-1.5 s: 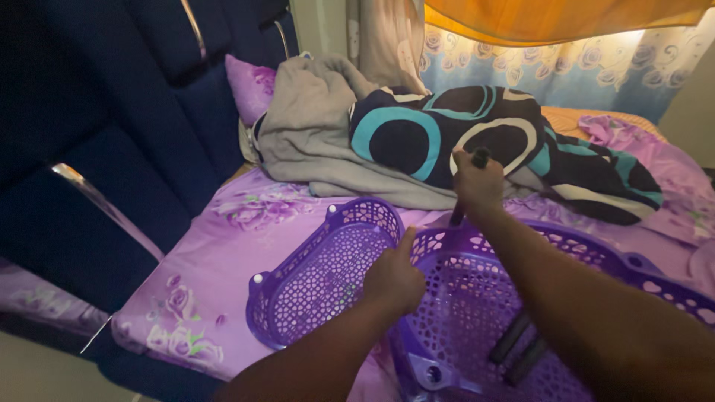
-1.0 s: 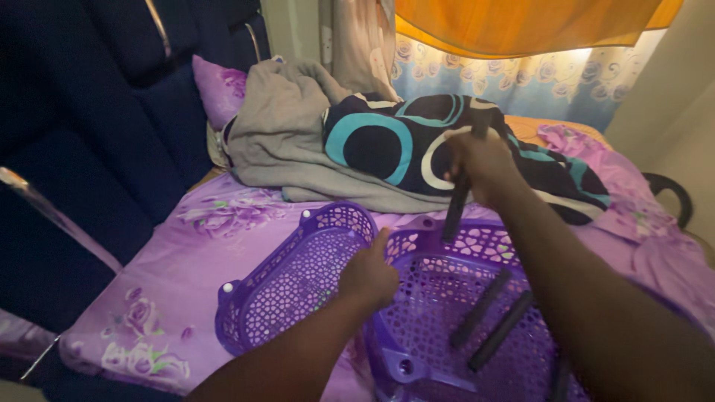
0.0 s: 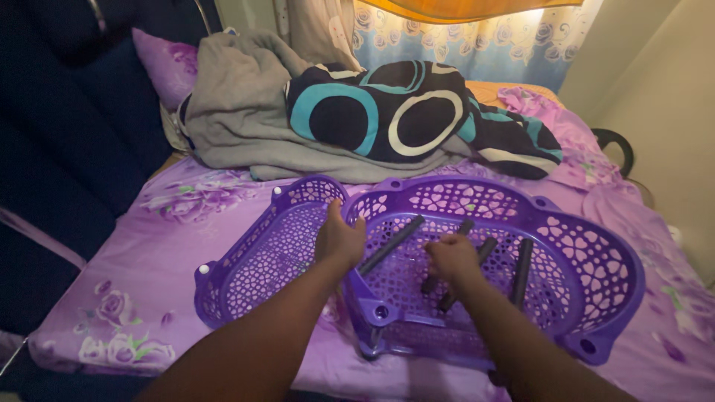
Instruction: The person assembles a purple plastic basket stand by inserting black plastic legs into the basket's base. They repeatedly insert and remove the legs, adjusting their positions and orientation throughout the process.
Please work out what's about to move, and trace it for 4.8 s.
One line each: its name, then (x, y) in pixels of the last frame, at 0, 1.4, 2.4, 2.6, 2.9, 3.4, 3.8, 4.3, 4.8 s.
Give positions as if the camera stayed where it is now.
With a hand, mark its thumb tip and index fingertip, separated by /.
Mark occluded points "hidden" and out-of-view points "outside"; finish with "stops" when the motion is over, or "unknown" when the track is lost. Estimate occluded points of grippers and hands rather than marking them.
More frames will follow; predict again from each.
deep purple plastic basket: (480, 271) (470, 257) (473, 257) (474, 260) (472, 252) (460, 255) (456, 254) (436, 251) (443, 246)
left hand: (362, 217)/(334, 198) (392, 323)/(391, 297) (392, 324)/(395, 307) (393, 322)/(394, 306) (389, 328)/(389, 312) (519, 354)/(520, 362) (578, 325)/(581, 297) (579, 350)/(566, 312) (604, 345)/(569, 300)
right hand: (428, 246)/(431, 251) (357, 317)/(352, 306) (362, 319)/(357, 302) (360, 315)/(351, 302) (364, 311)/(354, 264) (558, 279)/(557, 273) (612, 360)/(605, 354) (513, 348)/(522, 332) (527, 331)/(531, 311)

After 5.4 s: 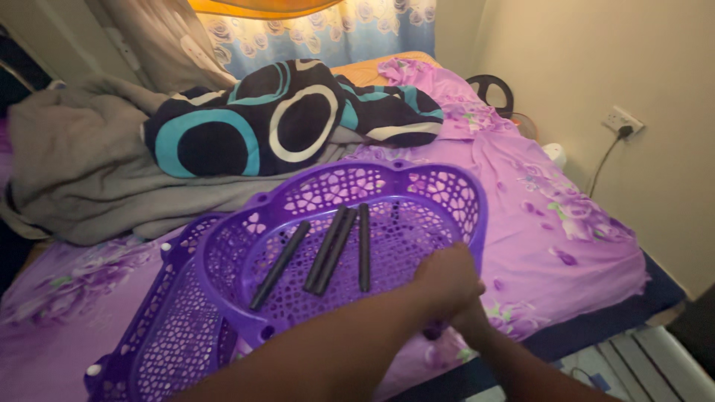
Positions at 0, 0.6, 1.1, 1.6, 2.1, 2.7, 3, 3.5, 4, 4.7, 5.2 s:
deep purple plastic basket: (341, 250) (341, 250) (350, 250) (351, 250) (356, 248) (357, 218) (360, 228) (357, 245) (362, 241) (348, 220) (327, 229)
purple base basket with black legs and wheels: (366, 352) (366, 352) (366, 352) (366, 352) (358, 356) (326, 317) (321, 327) (336, 343) (340, 327) (353, 350) (330, 357)
left hand: (474, 290)/(451, 263) (470, 289)/(445, 257) (344, 338)/(350, 344) (296, 351)/(292, 349) (247, 315)/(274, 317) (233, 223)/(245, 235) (244, 216)/(253, 227) (275, 255)/(276, 258) (376, 311)/(391, 329) (285, 274)/(299, 278) (250, 265)/(268, 275)
right hand: (429, 303)/(428, 284) (467, 313)/(458, 295) (453, 214)/(436, 239) (460, 260)/(443, 277) (457, 246)/(429, 262) (455, 260)/(415, 268) (439, 286)/(392, 294) (482, 258)/(461, 268) (438, 227)/(431, 230) (424, 261)/(421, 250) (389, 278)/(390, 273)

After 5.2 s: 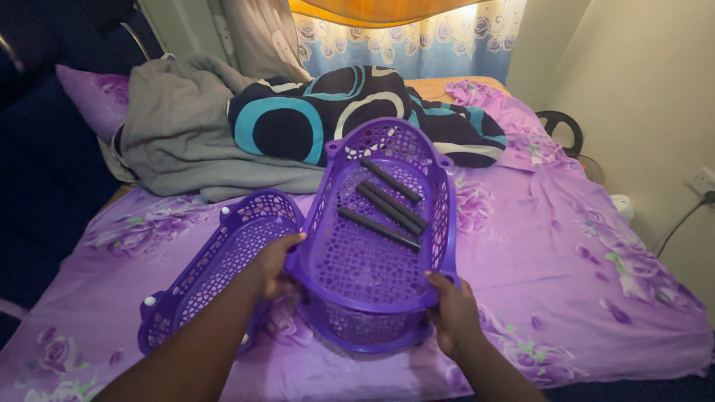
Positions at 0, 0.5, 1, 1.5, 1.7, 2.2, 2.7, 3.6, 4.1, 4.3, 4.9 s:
deep purple plastic basket: (378, 218) (374, 215) (376, 221) (379, 221) (385, 216) (375, 218) (374, 219) (379, 227) (381, 233) (394, 223) (420, 203)
purple base basket with black legs and wheels: (366, 327) (372, 328) (377, 325) (382, 322) (385, 321) (387, 330) (339, 314) (382, 327) (378, 343) (369, 325) (416, 284)
left hand: (304, 233)/(317, 247) (437, 264)/(416, 259) (449, 307)/(457, 288) (453, 307)/(457, 292) (460, 292)/(465, 279) (451, 304)/(449, 284) (465, 312)/(463, 280) (438, 284)/(467, 303) (434, 298)/(445, 312) (434, 295)/(441, 304) (340, 237)/(352, 255)
right hand: (432, 274)/(433, 271) (452, 292)/(428, 312) (425, 289)/(405, 291) (428, 289)/(409, 293) (427, 292)/(410, 296) (432, 295)/(425, 294) (434, 291)/(422, 293) (454, 160)/(457, 162) (453, 180)/(446, 181) (470, 182)/(464, 178) (506, 222)/(506, 221)

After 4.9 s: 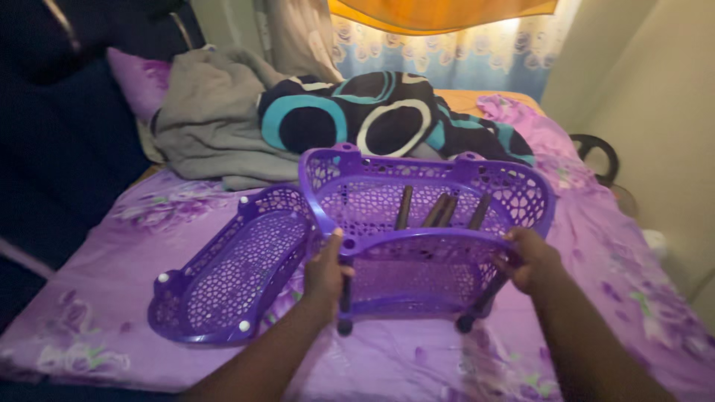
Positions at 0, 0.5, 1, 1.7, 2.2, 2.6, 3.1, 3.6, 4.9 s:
deep purple plastic basket: (425, 210) (414, 228) (410, 232) (406, 230) (397, 225) (397, 228) (393, 232) (400, 239) (405, 250)
purple base basket with black legs and wheels: (408, 288) (381, 300) (387, 302) (375, 288) (368, 281) (376, 277) (374, 292) (376, 304) (376, 304)
left hand: (340, 234)/(350, 253) (309, 240)/(317, 263) (340, 227)/(325, 217) (494, 321)/(513, 318) (495, 315)/(505, 311) (495, 311)/(497, 310) (487, 325)/(489, 318) (459, 343)/(489, 329) (437, 301)/(447, 286)
right hand: (509, 238)/(509, 238) (478, 282)/(481, 285) (478, 313)/(484, 309) (456, 324)/(452, 307) (457, 325)/(457, 310) (462, 315)/(464, 309) (465, 323)/(463, 315) (558, 267)/(527, 279) (525, 234)/(513, 249)

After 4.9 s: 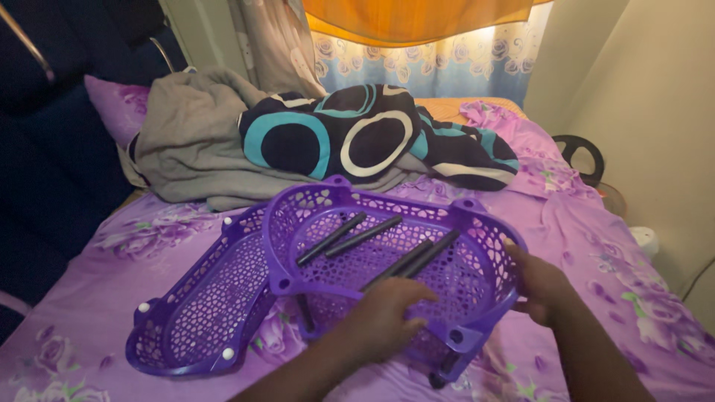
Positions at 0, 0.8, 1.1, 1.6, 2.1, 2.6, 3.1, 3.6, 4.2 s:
deep purple plastic basket: (391, 262) (404, 258) (402, 261) (405, 266) (425, 229) (424, 241) (430, 244) (420, 245) (399, 238)
left hand: (422, 315)/(432, 300) (431, 303)/(437, 319) (436, 309)/(452, 311) (430, 333)/(432, 317) (429, 295)/(405, 286) (421, 307)/(422, 309) (423, 314)/(420, 316) (428, 307)/(397, 314) (519, 252)/(503, 217)
right hand: (511, 241)/(501, 256) (455, 204)/(459, 187) (453, 211)/(462, 217) (460, 213)/(459, 226) (506, 223)/(499, 232) (522, 226)/(499, 241) (524, 230)/(503, 242) (522, 234)/(498, 243) (504, 254)/(481, 255)

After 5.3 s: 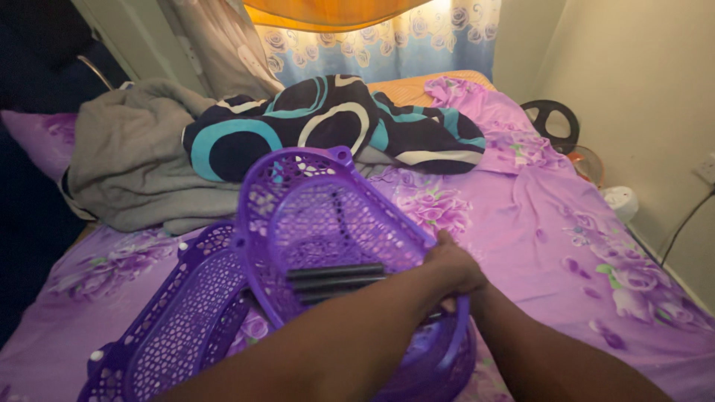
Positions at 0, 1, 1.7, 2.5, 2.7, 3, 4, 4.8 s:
deep purple plastic basket: (346, 257) (357, 227) (353, 209) (346, 229) (338, 226) (335, 225) (329, 233) (334, 203)
bunch of black plastic legs: (335, 281) (335, 281) (335, 281) (335, 281) (317, 314) (315, 302) (324, 280) (443, 333)
left hand: (486, 278)/(454, 238) (491, 269)/(483, 230) (287, 260)/(230, 230) (281, 304)/(286, 261) (280, 308)/(287, 264) (285, 307)/(283, 261) (280, 317)/(282, 271) (313, 295)/(313, 255)
right hand: (449, 232)/(427, 242) (444, 311)/(437, 293) (456, 316)/(450, 312) (411, 318)/(444, 289) (359, 330)/(399, 281) (351, 334)/(369, 277) (338, 312)/(364, 287) (484, 299)/(470, 253)

